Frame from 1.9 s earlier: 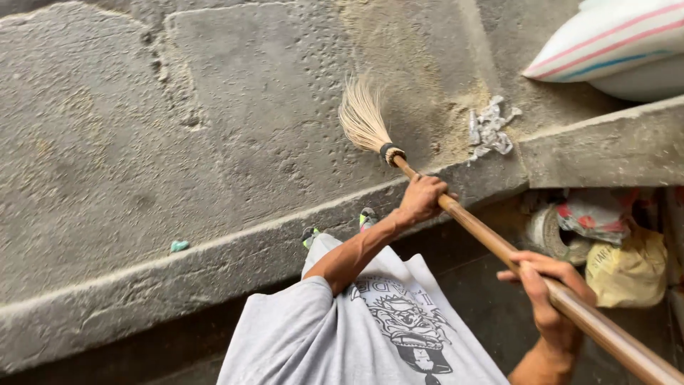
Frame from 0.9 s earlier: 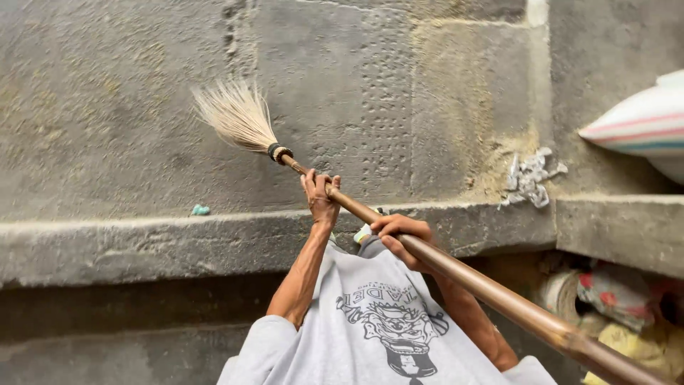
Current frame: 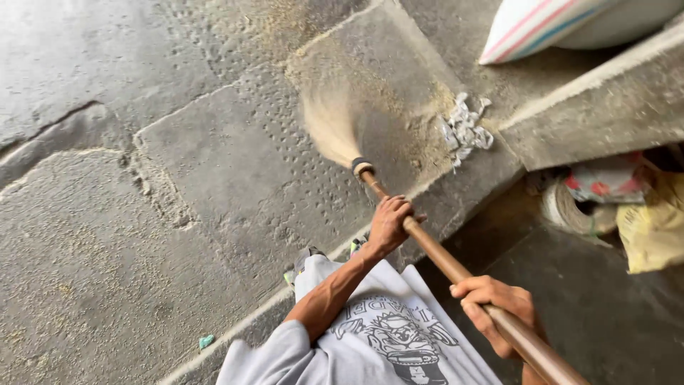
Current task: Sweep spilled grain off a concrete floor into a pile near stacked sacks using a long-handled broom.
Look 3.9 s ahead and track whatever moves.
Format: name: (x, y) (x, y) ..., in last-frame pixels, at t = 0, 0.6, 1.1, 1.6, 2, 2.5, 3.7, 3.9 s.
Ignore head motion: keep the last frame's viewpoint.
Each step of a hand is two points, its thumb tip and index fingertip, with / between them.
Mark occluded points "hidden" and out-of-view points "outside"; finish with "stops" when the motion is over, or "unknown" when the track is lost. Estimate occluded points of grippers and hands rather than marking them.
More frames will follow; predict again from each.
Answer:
long-handled straw broom: (419, 233) (298, 197) (335, 208) (294, 189) (251, 164) (374, 173) (264, 24) (298, 11)
left hand: (422, 220)/(408, 213) (301, 187)/(294, 187) (354, 207)/(350, 201) (316, 189)/(310, 184) (268, 165)/(260, 165) (378, 175)/(380, 173) (269, 30)/(262, 30) (311, 24)/(304, 21)
right hand: (469, 297)/(469, 297) (305, 208)/(306, 209) (324, 228)/(323, 228) (288, 225)/(286, 228) (244, 168)/(244, 168) (371, 176)/(369, 173) (275, 4)/(273, 9) outside

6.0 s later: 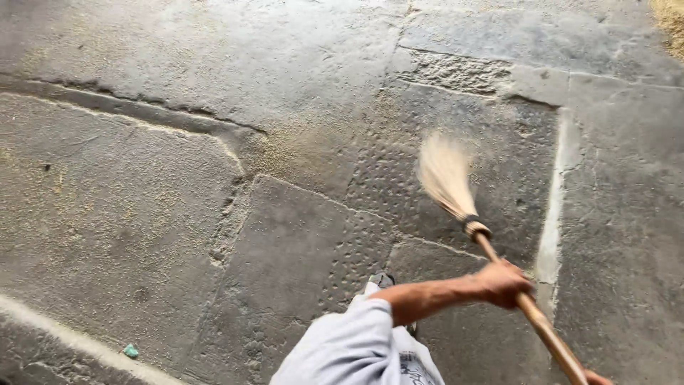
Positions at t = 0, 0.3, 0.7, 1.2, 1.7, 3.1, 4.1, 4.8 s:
long-handled straw broom: (502, 273) (570, 286) (462, 204) (506, 160) (614, 224) (672, 163) (516, 21) outside
left hand: (518, 303)/(521, 300) (570, 317)/(575, 315) (453, 214)/(452, 208) (511, 163)/(499, 161) (584, 235)/(594, 231) (630, 182)/(634, 178) (489, 42)/(478, 44) (664, 60)/(669, 52)

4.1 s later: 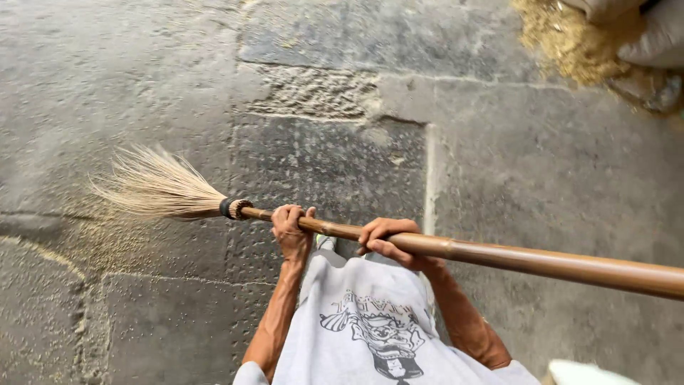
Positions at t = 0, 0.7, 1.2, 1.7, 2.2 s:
long-handled straw broom: (331, 229) (526, 172) (646, 109) (485, 104) (512, 75)
left hand: (315, 211)/(302, 216) (495, 174)/(498, 165) (607, 112)/(600, 105) (450, 101)/(439, 103) (487, 89)/(488, 80)
right hand: (374, 245)/(371, 246) (583, 173)/(570, 175) outside (548, 96)/(546, 99) (557, 59)/(553, 60)

